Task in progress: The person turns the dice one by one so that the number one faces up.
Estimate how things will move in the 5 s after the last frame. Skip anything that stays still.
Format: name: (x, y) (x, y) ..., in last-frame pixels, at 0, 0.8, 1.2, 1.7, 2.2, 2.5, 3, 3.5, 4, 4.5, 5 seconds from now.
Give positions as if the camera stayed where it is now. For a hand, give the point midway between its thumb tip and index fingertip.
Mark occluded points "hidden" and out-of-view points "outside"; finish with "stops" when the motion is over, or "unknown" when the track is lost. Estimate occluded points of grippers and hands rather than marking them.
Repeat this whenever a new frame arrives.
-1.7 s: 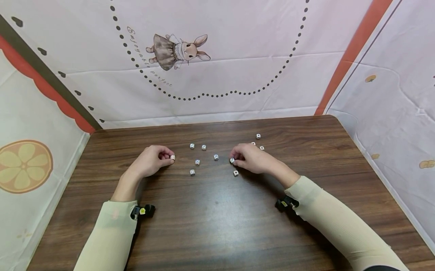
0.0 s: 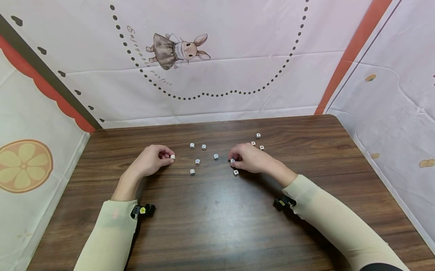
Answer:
right hand: (228, 164) (229, 164) (232, 165) (232, 165) (234, 162) (240, 156) (256, 148) (260, 146) (259, 148) (260, 150) (261, 152)

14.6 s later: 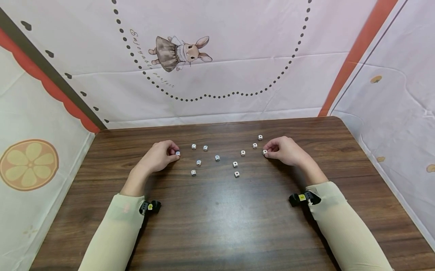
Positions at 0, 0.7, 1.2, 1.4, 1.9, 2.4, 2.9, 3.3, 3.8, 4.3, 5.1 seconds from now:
left hand: (175, 155) (176, 155) (176, 154) (175, 154) (174, 156) (177, 155) (176, 154) (176, 155) (174, 157) (176, 153) (189, 145)

